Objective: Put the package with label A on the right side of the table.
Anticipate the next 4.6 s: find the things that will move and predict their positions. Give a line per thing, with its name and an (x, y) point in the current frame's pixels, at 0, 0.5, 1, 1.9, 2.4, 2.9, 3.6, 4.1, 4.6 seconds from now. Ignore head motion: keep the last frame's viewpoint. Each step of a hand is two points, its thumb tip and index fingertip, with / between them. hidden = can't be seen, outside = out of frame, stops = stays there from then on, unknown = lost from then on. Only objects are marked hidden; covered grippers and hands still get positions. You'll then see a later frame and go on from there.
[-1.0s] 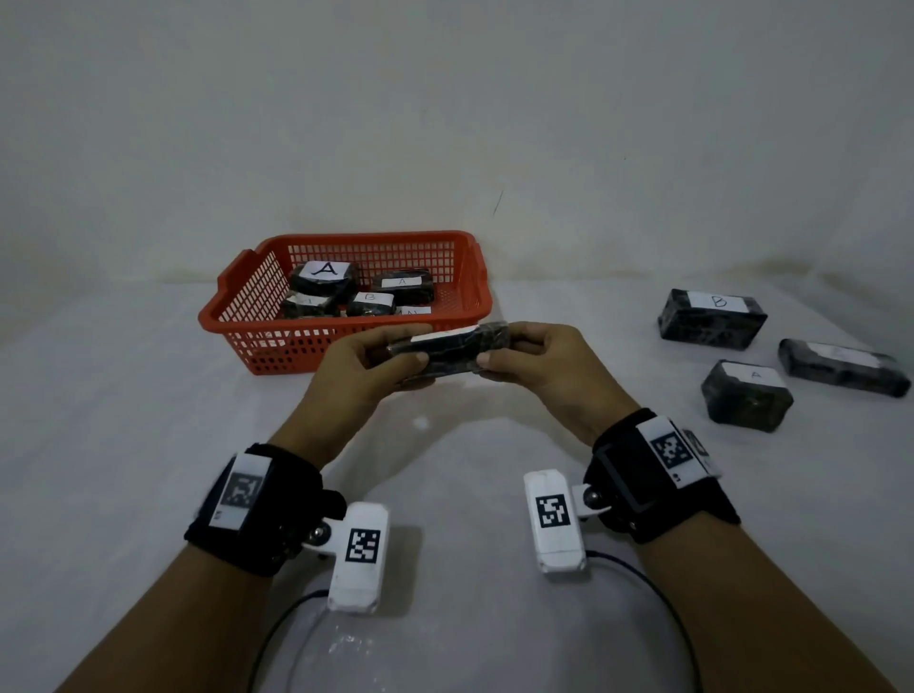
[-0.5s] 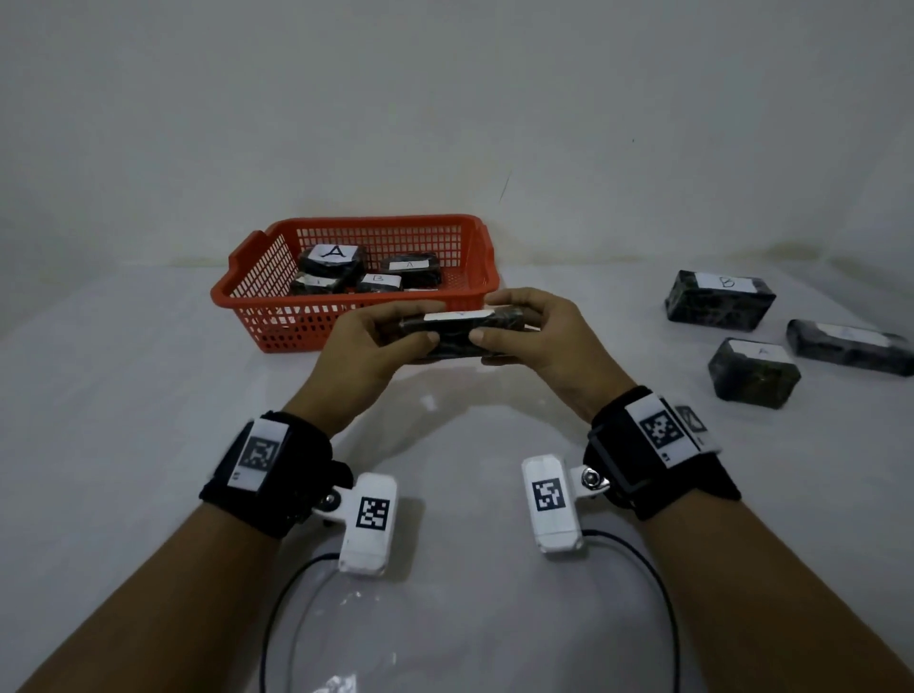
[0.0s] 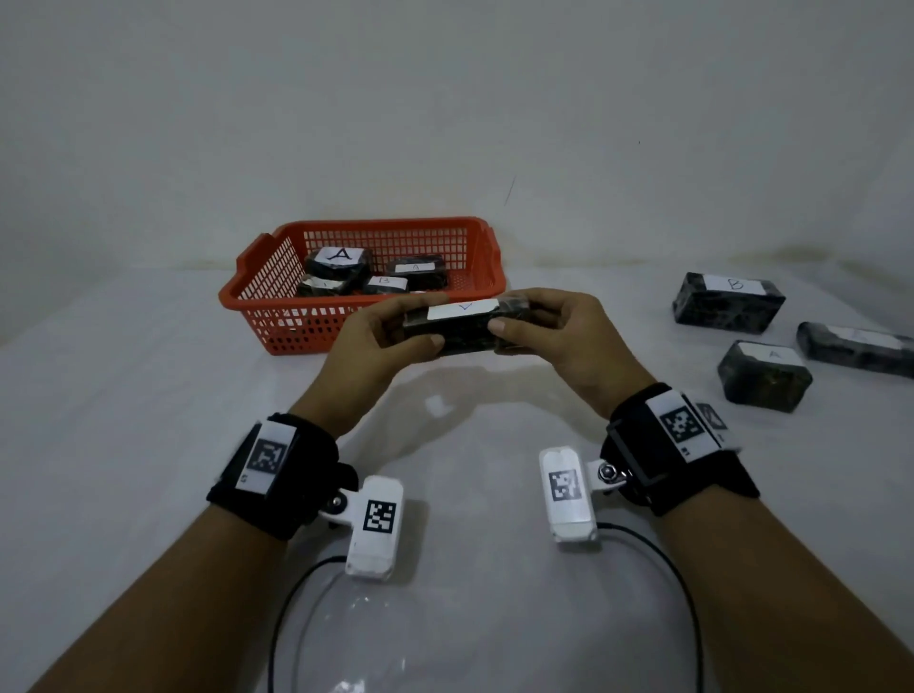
long dark wrapped package labeled A: (466, 324) (464, 324) (470, 331) (474, 321) (475, 332) (472, 332) (480, 338) (479, 325) (475, 310)
left hand: (433, 339)/(442, 299) (437, 344)/(442, 295) (437, 330)/(443, 306) (432, 328)/(437, 287) (434, 329)/(446, 306) (431, 331)/(441, 305) (439, 333)/(451, 309) (444, 345)/(451, 313) (452, 353)/(445, 311)
right hand: (498, 327)/(497, 308) (501, 336)/(497, 303) (498, 328)/(490, 313) (504, 324)/(498, 296) (501, 325)/(494, 314) (496, 344)/(490, 317) (502, 325)/(492, 320) (507, 321)/(503, 292) (507, 294)/(477, 297)

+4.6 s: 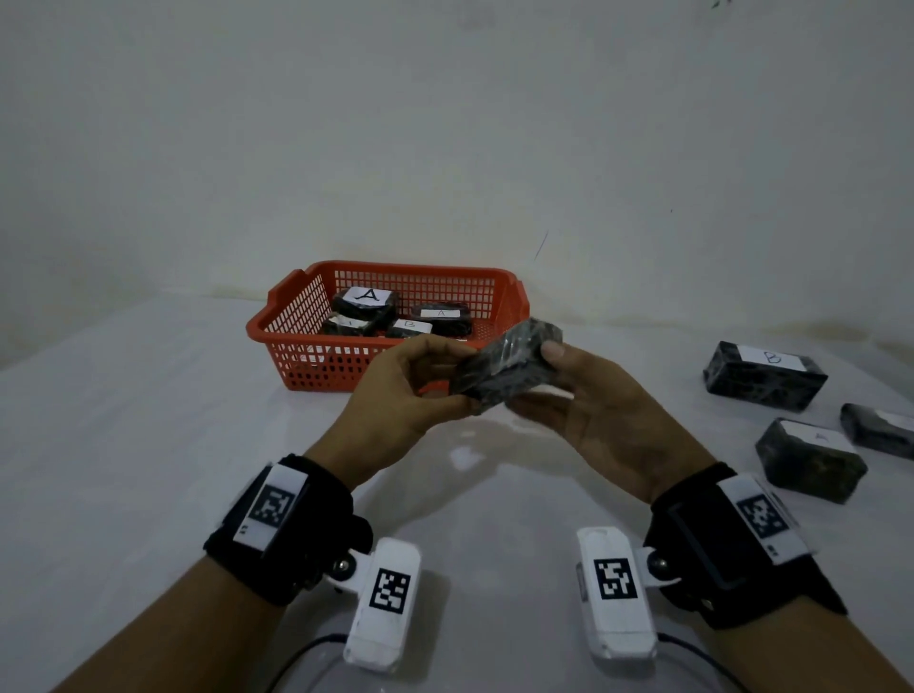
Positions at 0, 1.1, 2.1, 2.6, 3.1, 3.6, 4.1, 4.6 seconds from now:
long dark wrapped package labeled A: (506, 363) (494, 387) (500, 385) (504, 380) (504, 382) (534, 374) (870, 370) outside
left hand: (478, 406)/(473, 361) (494, 395)/(494, 356) (492, 396)/(496, 330) (496, 376)/(515, 366) (496, 376)/(514, 371) (555, 327)/(547, 377) (844, 336)/(803, 379) outside
right hand: (542, 350)/(509, 350) (512, 402)/(496, 361) (517, 357)/(486, 379) (519, 380)/(484, 377) (514, 380)/(481, 376) (534, 376)/(536, 350) outside/(905, 357) outside

